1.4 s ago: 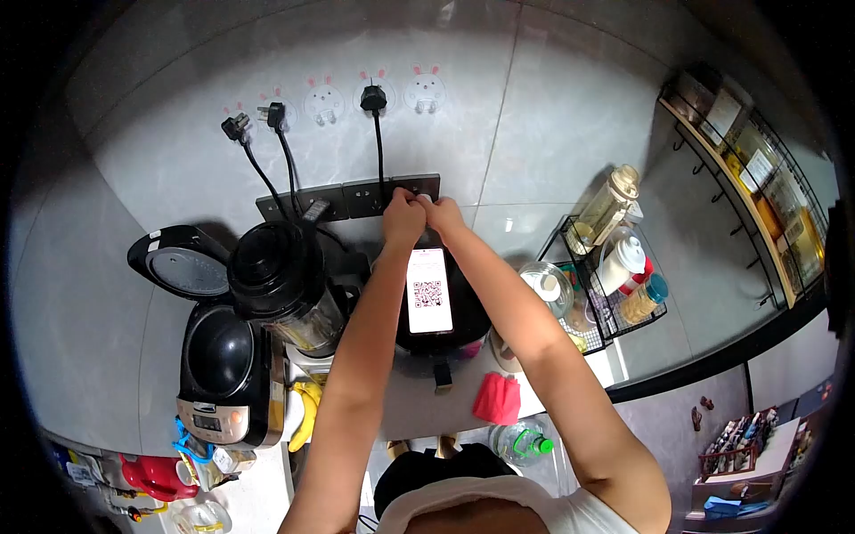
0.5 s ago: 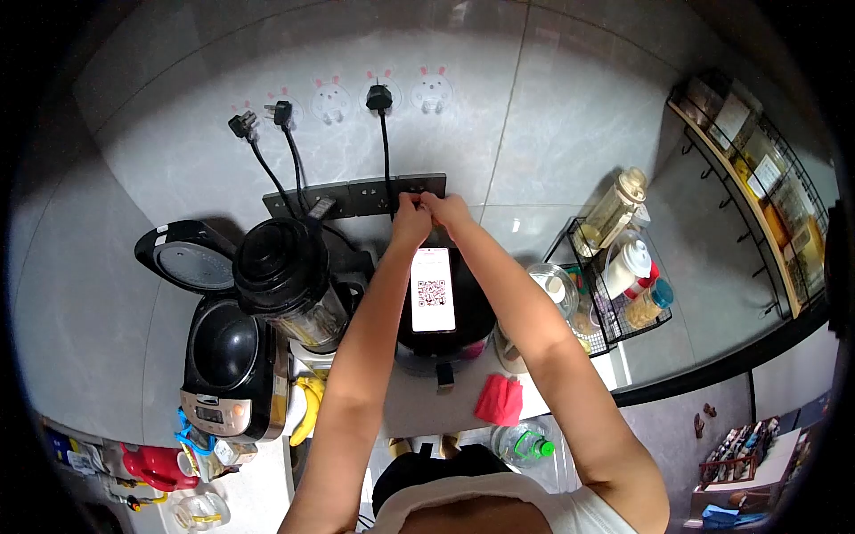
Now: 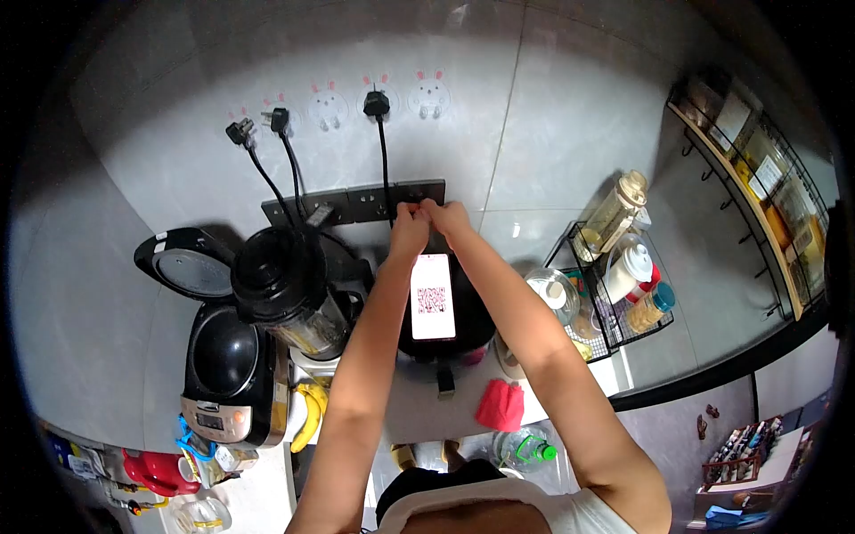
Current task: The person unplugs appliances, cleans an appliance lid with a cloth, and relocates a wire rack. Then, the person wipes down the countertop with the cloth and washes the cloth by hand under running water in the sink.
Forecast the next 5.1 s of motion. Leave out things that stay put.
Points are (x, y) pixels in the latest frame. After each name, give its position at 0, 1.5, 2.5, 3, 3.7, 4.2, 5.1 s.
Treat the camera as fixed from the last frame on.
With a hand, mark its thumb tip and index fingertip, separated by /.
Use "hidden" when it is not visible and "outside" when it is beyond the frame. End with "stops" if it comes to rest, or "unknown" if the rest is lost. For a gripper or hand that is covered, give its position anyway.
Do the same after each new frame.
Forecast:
white power plug: (422, 204) (427, 205) (428, 211) (418, 160) (434, 85) (431, 95) (431, 96)
left hand: (422, 206)/(415, 208) (422, 210)/(412, 210) (421, 211)/(407, 209) (431, 197)/(430, 202) (425, 217)/(424, 203) (397, 293)/(399, 282) (450, 332)/(405, 280)
right hand: (423, 204)/(434, 219) (423, 202)/(435, 220) (420, 209)/(436, 223) (430, 178)/(433, 165) (429, 123)/(432, 135) (430, 144)/(437, 144) (503, 366)/(502, 355)

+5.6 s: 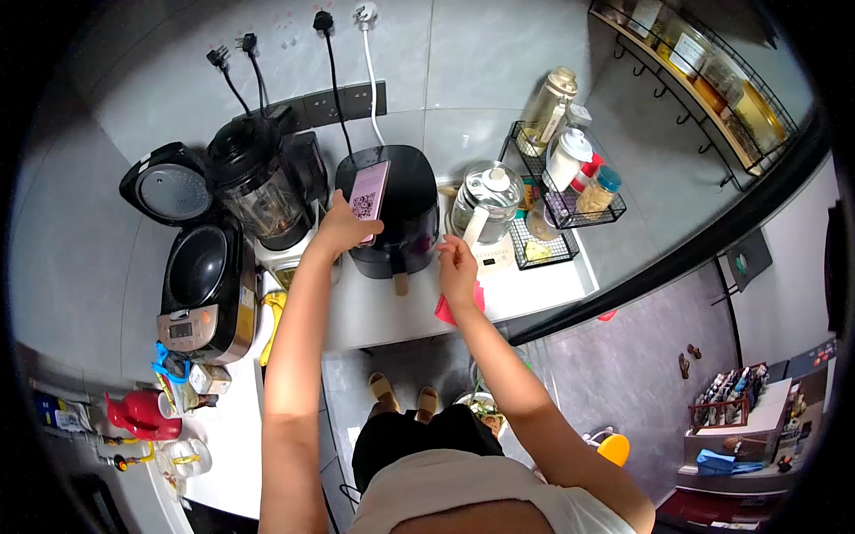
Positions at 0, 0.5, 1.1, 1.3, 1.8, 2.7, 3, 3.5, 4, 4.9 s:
smartphone showing a QR code: (367, 199) (335, 316) (331, 315) stops
glass kettle: (486, 203) (486, 203) (486, 203) (486, 203) (486, 203) (486, 203) (489, 196) (491, 193) (486, 200) (288, 410)
left hand: (379, 228)/(334, 196) (341, 351)/(314, 313) (343, 320)/(335, 303) (360, 287)/(355, 269) (364, 264)/(336, 235) (387, 276)/(385, 255) (426, 259)/(436, 248) (422, 254)/(431, 245) (416, 261)/(426, 252) (259, 475)/(257, 468)
right hand: (445, 251)/(445, 239) (429, 272)/(431, 260) (435, 284)/(437, 275) (396, 286)/(408, 277) (374, 278)/(379, 271) (434, 266)/(438, 264) (465, 229)/(473, 231) (493, 223)/(493, 226) (500, 243)/(502, 244) (329, 437)/(330, 431)

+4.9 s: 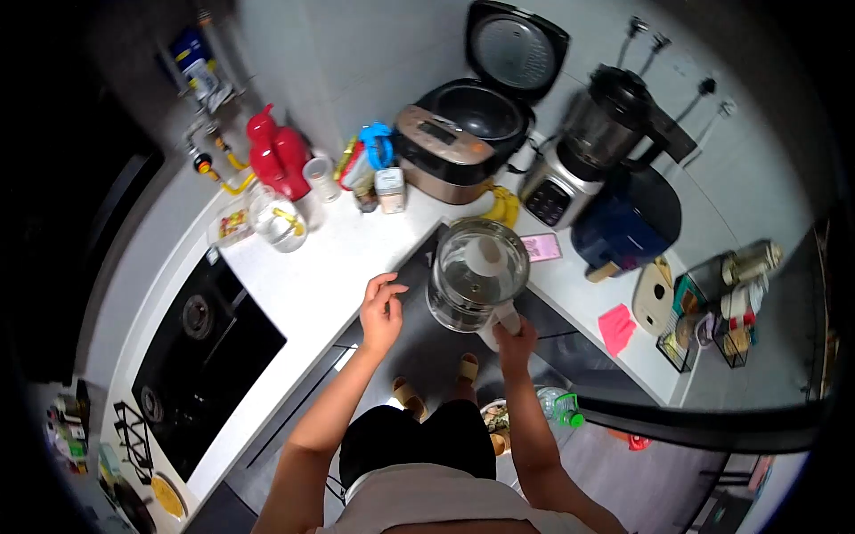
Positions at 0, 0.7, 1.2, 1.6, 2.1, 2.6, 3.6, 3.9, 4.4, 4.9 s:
glass kettle: (478, 275) (322, 224) (406, 231) stops
cream kettle base: (653, 298) (653, 298) (653, 298) (653, 298) (653, 298) (653, 298) (653, 298) (646, 301) (656, 301) (670, 315)
brown paper pouch: (664, 268) (664, 268) (664, 268) (664, 268) (664, 262) (680, 268) (755, 311) (748, 313) stops
left hand: (393, 298)/(404, 291) (288, 305)/(296, 298) (385, 278)/(395, 274) (592, 307)/(605, 306) (654, 271)/(654, 265) (668, 275)/(665, 263) (677, 308)/(679, 298) (629, 298)/(627, 290) (647, 295)/(643, 299) (658, 306)/(654, 311)
right hand: (498, 326)/(501, 323) (343, 265)/(353, 268) (403, 263)/(415, 250) (609, 336)/(609, 334) (656, 316)/(655, 312) (675, 310)/(675, 310) (758, 329)/(757, 332) (743, 334)/(750, 342) (737, 357)/(738, 360) (658, 367)/(656, 365)

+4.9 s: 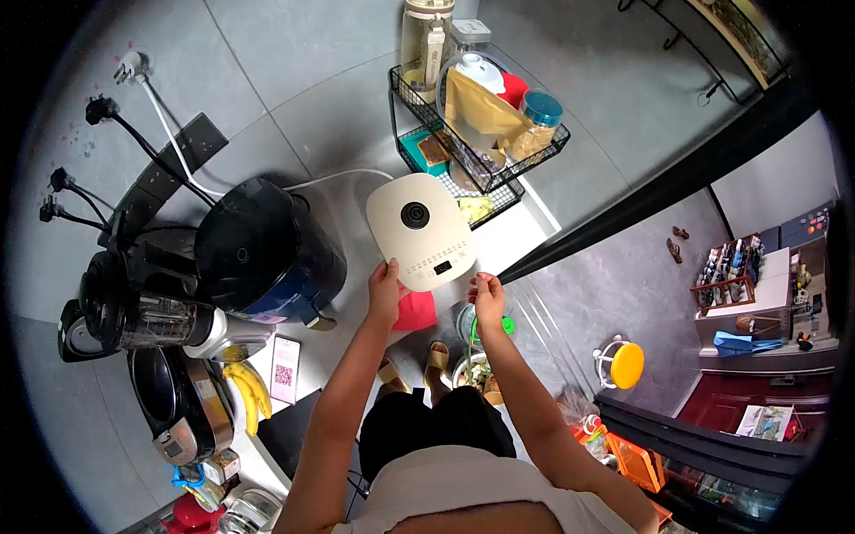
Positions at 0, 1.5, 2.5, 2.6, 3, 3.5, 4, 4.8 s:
cream kettle base: (419, 231) (472, 351) (446, 345) (447, 344) (464, 332) (460, 340) (461, 319) (453, 324)
pink cloth: (415, 311) (415, 311) (415, 311) (415, 311) (406, 298) (440, 303) (415, 342) (419, 343)
left hand: (394, 259)/(401, 258) (440, 379)/(445, 369) (405, 362)/(405, 351) (402, 357)/(403, 345) (407, 309)/(411, 294) (441, 327)/(453, 319) (411, 355)/(416, 345) (417, 352)/(416, 343)
right hand: (481, 276)/(477, 275) (493, 428)/(485, 419) (468, 362)/(502, 332) (469, 356)/(491, 316) (486, 339)/(488, 327) (483, 335)/(485, 326) (488, 327)/(491, 316) (479, 336)/(483, 327)

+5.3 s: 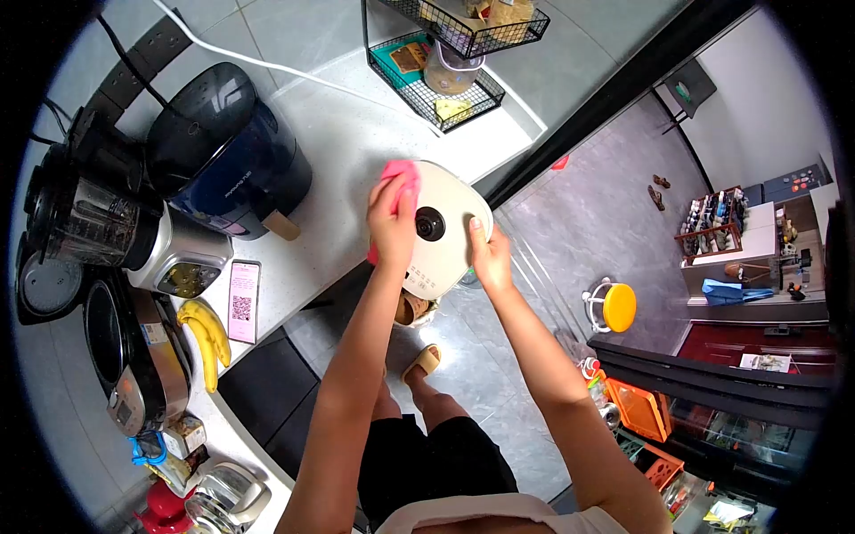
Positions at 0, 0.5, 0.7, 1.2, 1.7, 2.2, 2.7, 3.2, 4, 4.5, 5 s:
cream kettle base: (432, 228) (436, 212) (435, 214) (443, 223) (449, 200) (441, 204) (275, 124) (194, 120) (191, 114) stops
pink cloth: (397, 190) (431, 209) (420, 229) (382, 242) (406, 257) (355, 212) (355, 243) (355, 243) (357, 184) (310, 120) (374, 126)
left hand: (406, 194)/(406, 177) (466, 227)/(478, 217) (464, 251)/(473, 240) (385, 258)/(392, 249) (399, 269)/(408, 263) (346, 206)/(352, 194) (206, 208)/(205, 185) (158, 178)/(158, 178) (375, 214)/(371, 197) (321, 117)/(303, 111) (365, 140)/(370, 119)
right hand: (471, 220)/(467, 220) (492, 205)/(477, 216) (493, 209)/(478, 219) (498, 203)/(488, 211) (512, 188)/(500, 189) (529, 186)/(500, 183) (350, 63)/(336, 66) (230, 106)/(237, 77) (392, 145)/(390, 132) (428, 171)/(422, 164) (443, 170)/(437, 164)

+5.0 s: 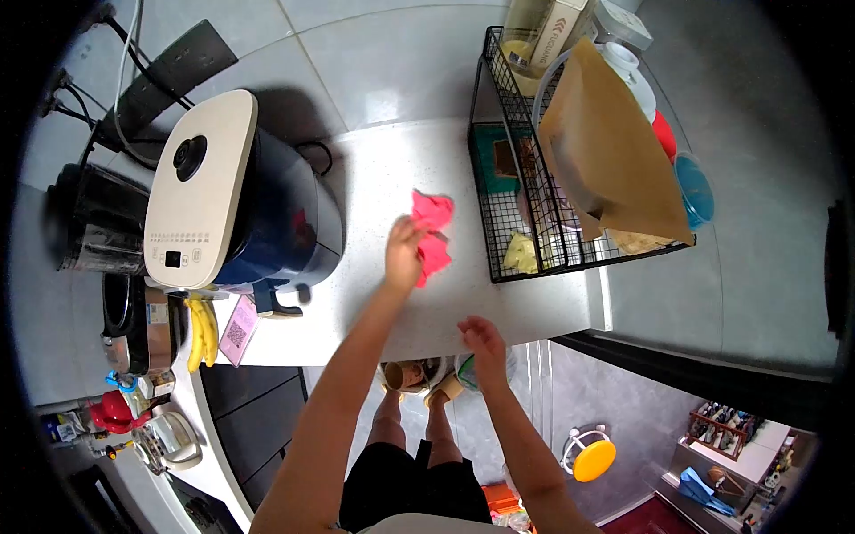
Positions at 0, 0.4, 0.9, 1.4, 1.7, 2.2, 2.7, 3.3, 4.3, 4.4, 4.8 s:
pink cloth: (430, 235) (366, 186) (452, 228) (464, 302) (436, 352) (403, 401) (327, 353) (397, 318) (478, 332) stops
left hand: (412, 246)/(428, 226) (367, 184)/(363, 162) (437, 231)/(461, 229) (447, 304)/(467, 307) (419, 353)/(438, 359) (381, 393)/(398, 401) (315, 350)/(316, 329) (423, 353)/(402, 312) (496, 187)/(490, 171) (517, 161)/(518, 156) (531, 156)/(535, 148)
right hand: (470, 333)/(470, 319) (477, 334)/(477, 321) (488, 343)/(487, 330) (477, 373)/(475, 361) (446, 398)/(447, 387) (439, 407)/(440, 397) (332, 366)/(335, 343) (455, 389)/(458, 377) (672, 256)/(642, 240) (678, 240)/(644, 222) (649, 236)/(632, 229)

